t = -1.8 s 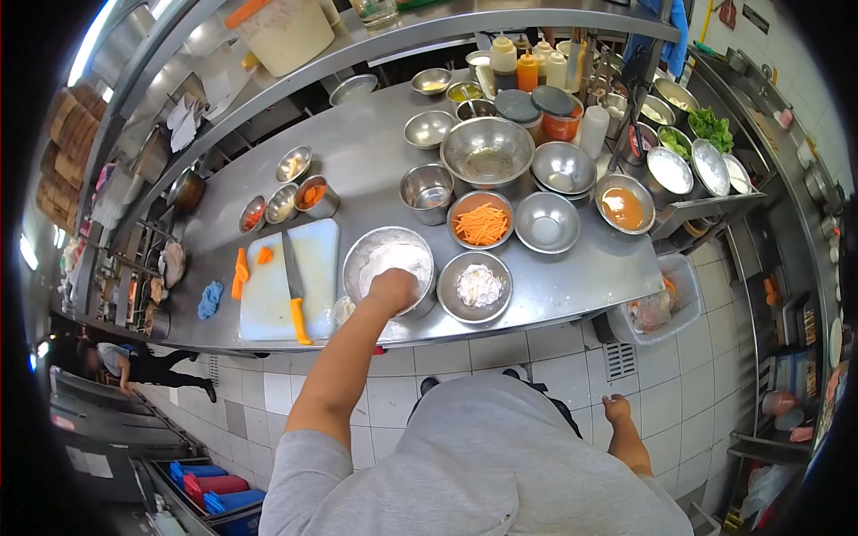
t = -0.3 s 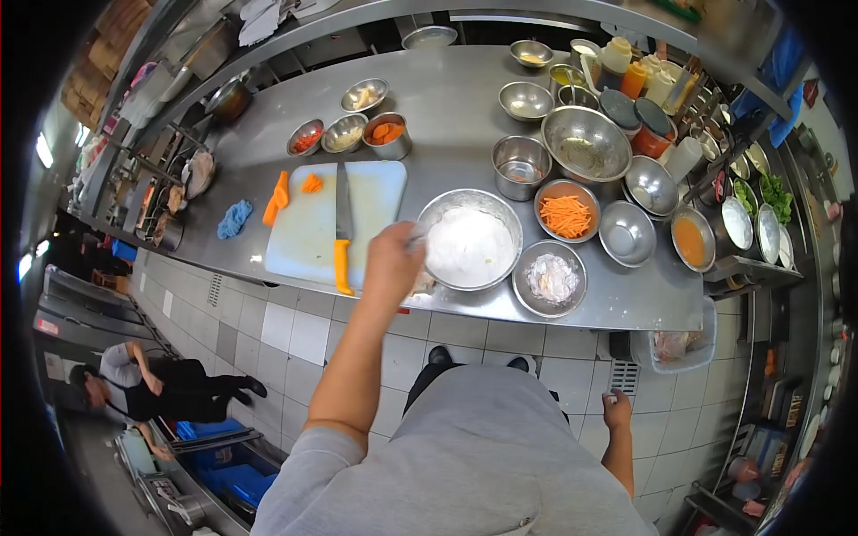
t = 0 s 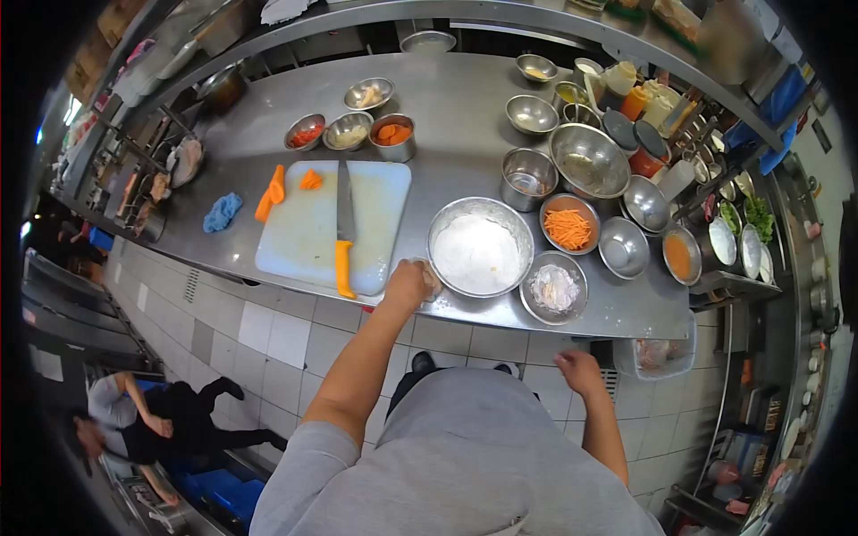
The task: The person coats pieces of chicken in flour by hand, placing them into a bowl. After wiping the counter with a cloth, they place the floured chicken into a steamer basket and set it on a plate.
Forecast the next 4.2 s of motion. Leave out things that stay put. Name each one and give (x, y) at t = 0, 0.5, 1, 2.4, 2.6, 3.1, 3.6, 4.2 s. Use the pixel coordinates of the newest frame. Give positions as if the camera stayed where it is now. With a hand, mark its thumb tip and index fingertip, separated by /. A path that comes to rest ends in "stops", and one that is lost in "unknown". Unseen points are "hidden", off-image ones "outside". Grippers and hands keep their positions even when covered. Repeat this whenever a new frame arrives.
clear plastic bag: (428, 279) (414, 285) (635, 262) hidden hidden hidden hidden hidden
raw chicken piece: (429, 280) (410, 281) (470, 247) (489, 252) (479, 266) (487, 257) (493, 248) (478, 250)
left hand: (430, 286)/(423, 271) (420, 295)/(407, 277) (483, 258)/(473, 232) (488, 252)/(482, 243) (469, 268)/(462, 265) (487, 257)/(478, 252) (493, 257)/(487, 240) (472, 268)/(470, 260)
right hand: (556, 359)/(562, 358) (419, 305)/(421, 293) (643, 294)/(647, 291) (617, 303)/(631, 294) stops

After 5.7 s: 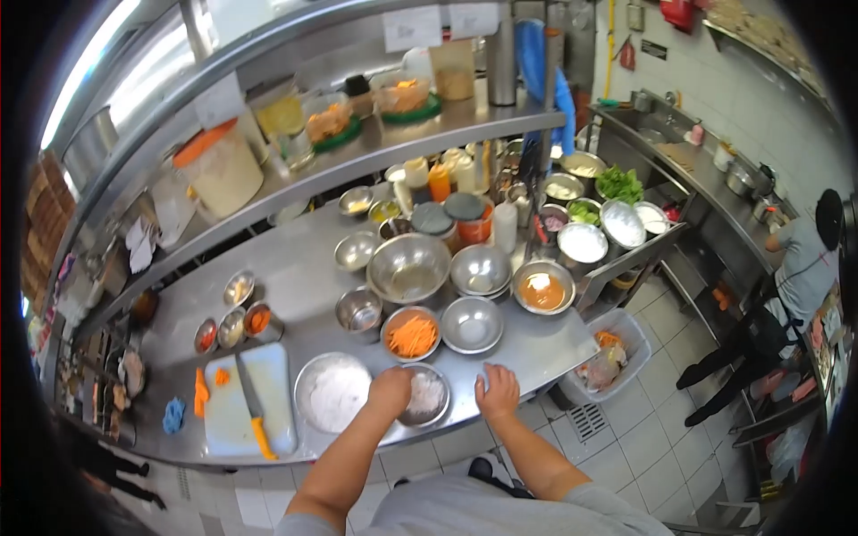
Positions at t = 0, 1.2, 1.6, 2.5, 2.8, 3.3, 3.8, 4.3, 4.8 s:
plastic bag of chicken: hidden hidden hidden (118, 391) (115, 392) (104, 383) (116, 411) (115, 425) (134, 428)
left hand: (407, 386)/(409, 379) outside unknown
right hand: (480, 377)/(488, 366) (422, 490)/(414, 479) (171, 449)/(165, 436) (121, 393)/(114, 385) (119, 394)/(113, 389) (101, 381)/(103, 378) (114, 406)/(115, 407) (108, 422)/(114, 421) (134, 433)/(139, 430)

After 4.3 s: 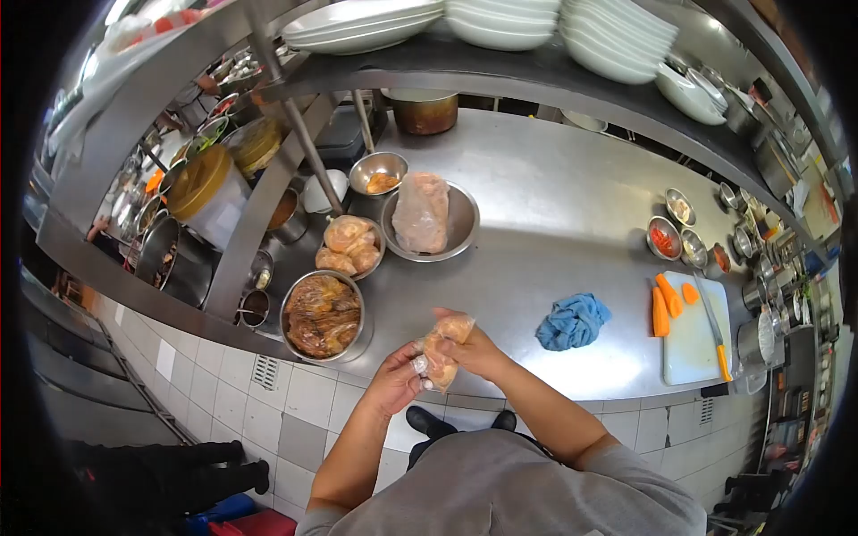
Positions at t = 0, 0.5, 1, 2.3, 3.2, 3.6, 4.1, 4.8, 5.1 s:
blue cloth: (572, 322) (572, 322) (572, 322) (572, 322) (551, 306) (526, 361) (584, 350) stops
plastic bag of chicken: (445, 348) (529, 356) (543, 369) (371, 270) (428, 360) (445, 345) (654, 394) (713, 366) (726, 330)
left hand: (425, 358)/(435, 343) (538, 379)/(533, 373) (545, 378)/(537, 373) (256, 444)/(249, 432) (412, 364)/(421, 357) (432, 344)/(442, 333) (655, 384)/(660, 383) (719, 364)/(720, 359) (733, 332)/(731, 328)
right hand: (442, 343)/(427, 333) (544, 370)/(544, 358) (553, 382)/(551, 369) (371, 270)/(372, 264) (517, 316)/(550, 296) (526, 383)/(531, 359) (667, 411)/(677, 393) (728, 371)/(737, 355) (735, 362)/(736, 350)

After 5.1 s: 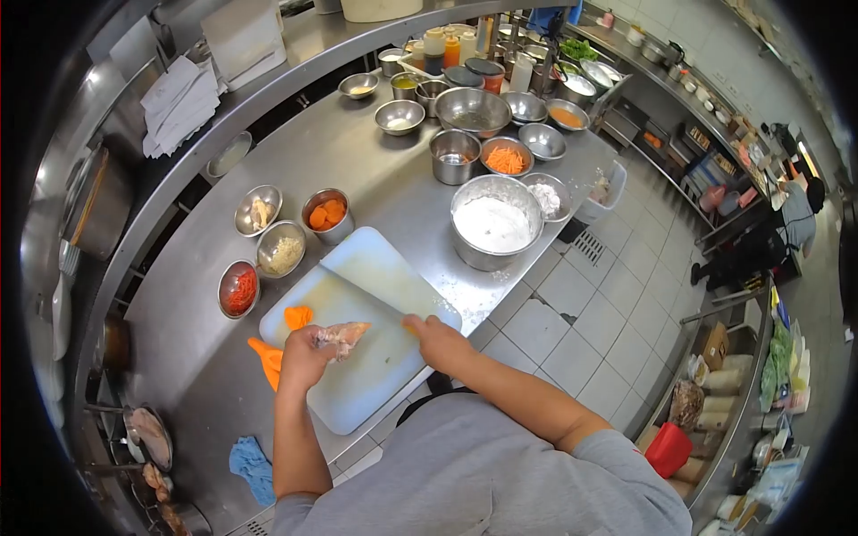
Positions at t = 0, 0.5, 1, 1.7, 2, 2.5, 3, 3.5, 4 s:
yellow-handled knife: (382, 301) (461, 281) (428, 271) (467, 316) (403, 304) (393, 299) stops
plastic bag of chicken: (342, 338) (429, 269) (430, 267) (432, 264) (432, 264) (432, 264) (432, 264) (436, 263) (444, 255)
left hand: (335, 348)/(331, 344) (413, 280)/(411, 274) (417, 285)/(410, 280) (352, 259)/(347, 251) (372, 271)/(370, 261) (487, 244)/(477, 229) (547, 236)/(531, 219) (440, 270)/(429, 268) (446, 264)/(432, 255)
right hand: (418, 342)/(409, 322) (496, 320)/(486, 289) (462, 324)/(455, 294) (519, 355)/(499, 333) (454, 328)/(429, 312) (526, 243)/(515, 223) (626, 132)/(635, 114) (583, 211)/(581, 186) (581, 217)/(578, 199)

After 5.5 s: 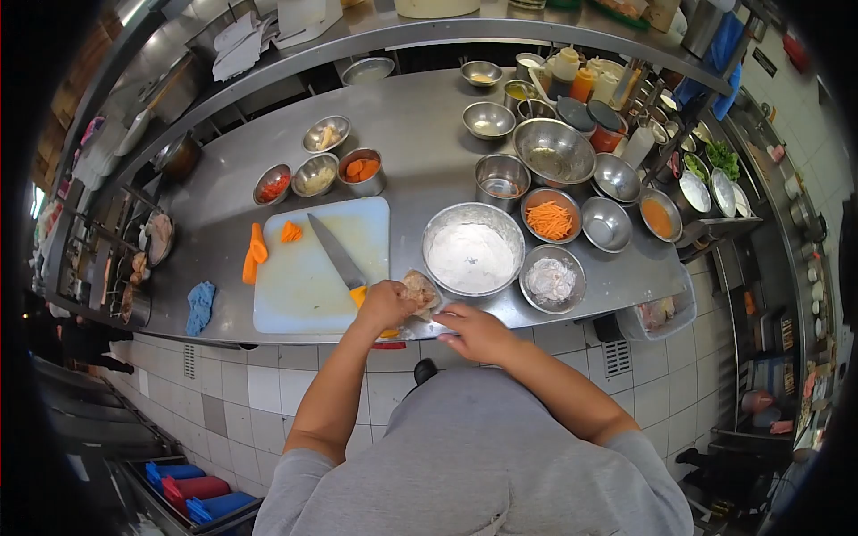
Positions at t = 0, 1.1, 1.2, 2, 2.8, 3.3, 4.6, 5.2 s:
raw chicken piece: (417, 288) (478, 257) (479, 258) (481, 252) (482, 271) (455, 262) (458, 258) (467, 247)
left hand: (412, 302)/(403, 300) (474, 238)/(477, 236) (479, 253)/(478, 241) (486, 270)/(491, 249) (495, 264)/(494, 257) (458, 249)/(453, 240) (459, 259)/(466, 244) (483, 264)/(486, 250)
right hand: (446, 340)/(439, 325) (492, 234)/(496, 235) (498, 232)/(501, 236) (482, 272)/(500, 263) (551, 271)/(567, 250) (588, 430)/(598, 430) (583, 458)/(583, 465) (602, 434)/(599, 442)

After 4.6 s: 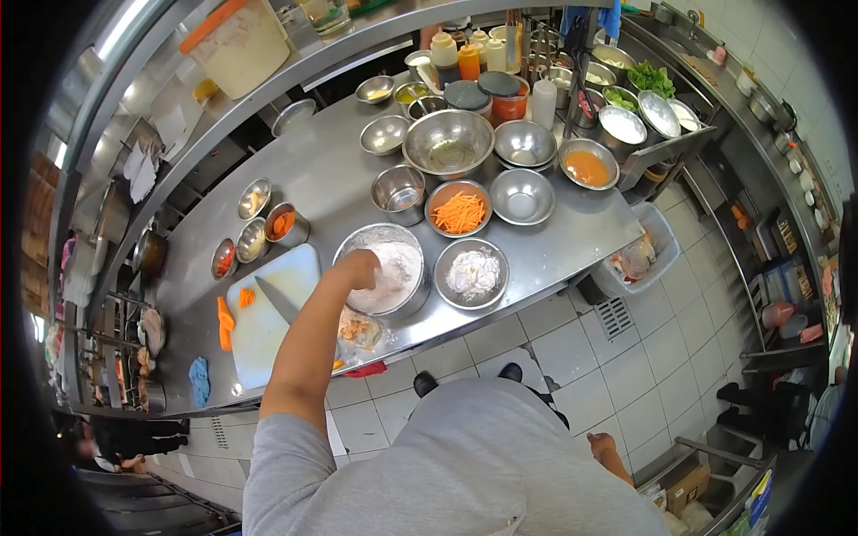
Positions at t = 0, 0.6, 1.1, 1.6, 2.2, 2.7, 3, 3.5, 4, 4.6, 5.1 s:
plastic bag of chicken: (358, 330) (358, 330) (358, 330) (358, 330) (358, 330) (340, 309) (343, 313) (336, 321) (330, 315) (335, 324) (333, 337)
raw chicken piece: (379, 279) (385, 266) (387, 271) (383, 244) (470, 272) stops
raw chicken piece: (355, 328) (355, 328) (355, 328) (355, 328) (347, 315) (341, 304) (343, 309) (323, 307) (312, 313) (336, 303) (304, 329)
left hand: (373, 281)/(379, 265) (398, 279)/(399, 264) (391, 277)/(387, 259) (374, 252)/(384, 234) (402, 251)/(400, 235) (353, 326)/(351, 319) (352, 319)/(347, 315) (321, 316)/(317, 311) (306, 319)/(305, 317) (325, 295)/(329, 298) (303, 333)/(302, 329)
right hand: (586, 435)/(590, 441) (599, 407)/(601, 414) (589, 411)/(593, 415) (594, 413)/(596, 422) (599, 401)/(603, 404) (489, 352)/(500, 347) (364, 349)/(360, 333) (359, 336)/(363, 331) (353, 326)/(353, 320) (340, 329)/(334, 317) (337, 333)/(343, 326)

